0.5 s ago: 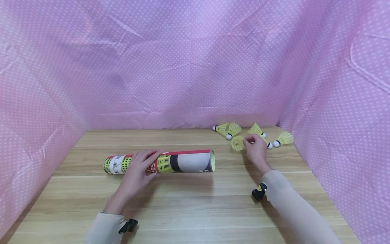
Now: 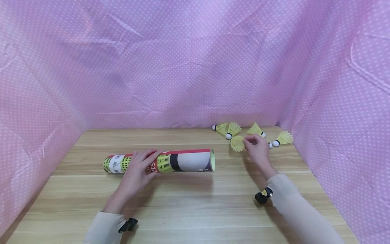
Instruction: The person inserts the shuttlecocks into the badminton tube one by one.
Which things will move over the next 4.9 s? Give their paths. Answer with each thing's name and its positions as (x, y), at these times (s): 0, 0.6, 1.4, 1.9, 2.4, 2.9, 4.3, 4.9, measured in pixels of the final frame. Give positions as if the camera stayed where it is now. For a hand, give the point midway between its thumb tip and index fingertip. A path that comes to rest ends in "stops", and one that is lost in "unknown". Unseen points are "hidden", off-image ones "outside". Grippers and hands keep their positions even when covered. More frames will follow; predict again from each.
yellow shuttlecock: (237, 144) (234, 146) (230, 152) (223, 156) (218, 158) stops
right hand: (244, 141) (243, 144) (240, 146) (232, 150) (222, 153) (219, 155) (217, 156) (215, 156)

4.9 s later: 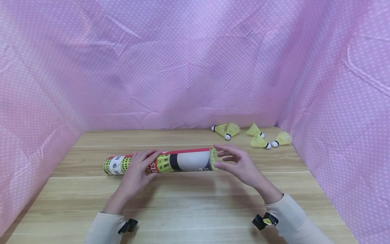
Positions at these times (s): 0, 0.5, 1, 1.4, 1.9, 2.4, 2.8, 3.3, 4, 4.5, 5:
yellow shuttlecock: (260, 142) (260, 142) (260, 142) (260, 142) (260, 142) (260, 142) (260, 142) (260, 142) (260, 142) (252, 140) (251, 138)
right hand: (214, 156) (212, 157) (212, 157) (212, 157) (208, 158) (211, 157) (216, 155) (235, 148) (249, 138) stops

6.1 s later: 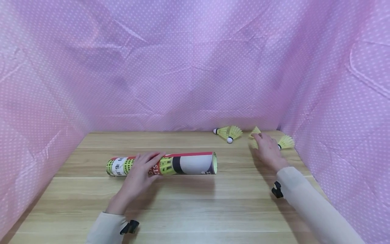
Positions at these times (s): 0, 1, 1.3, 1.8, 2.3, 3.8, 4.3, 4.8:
yellow shuttlecock: (254, 144) (258, 147) (259, 146) (249, 145) (237, 145) (215, 154) (214, 153) (214, 156)
right hand: (253, 142) (257, 145) (259, 146) (254, 144) (243, 145) (219, 154) (219, 153) (215, 157)

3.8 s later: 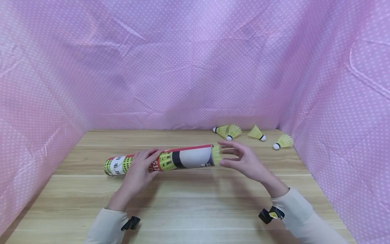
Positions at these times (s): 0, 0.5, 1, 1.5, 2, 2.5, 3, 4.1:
right hand: (219, 154) (219, 153) (215, 157) (217, 154) (215, 154) (213, 153) (213, 154) (282, 133)

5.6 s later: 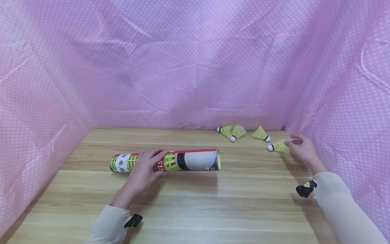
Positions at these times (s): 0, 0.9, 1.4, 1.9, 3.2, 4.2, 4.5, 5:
yellow shuttlecock: (278, 146) (279, 148) (279, 149) (277, 151) (254, 150) (222, 155) stops
right hand: (289, 139) (283, 149) (281, 152) (282, 152) (260, 149) (224, 154) (223, 155) (220, 155)

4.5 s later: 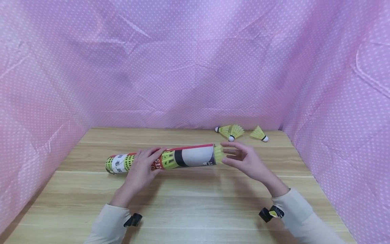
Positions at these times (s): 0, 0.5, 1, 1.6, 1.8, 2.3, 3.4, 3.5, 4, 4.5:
right hand: (221, 154) (218, 155) (216, 155) (217, 157) (218, 160) (218, 160) (227, 144) (228, 140) (229, 131) (226, 127)

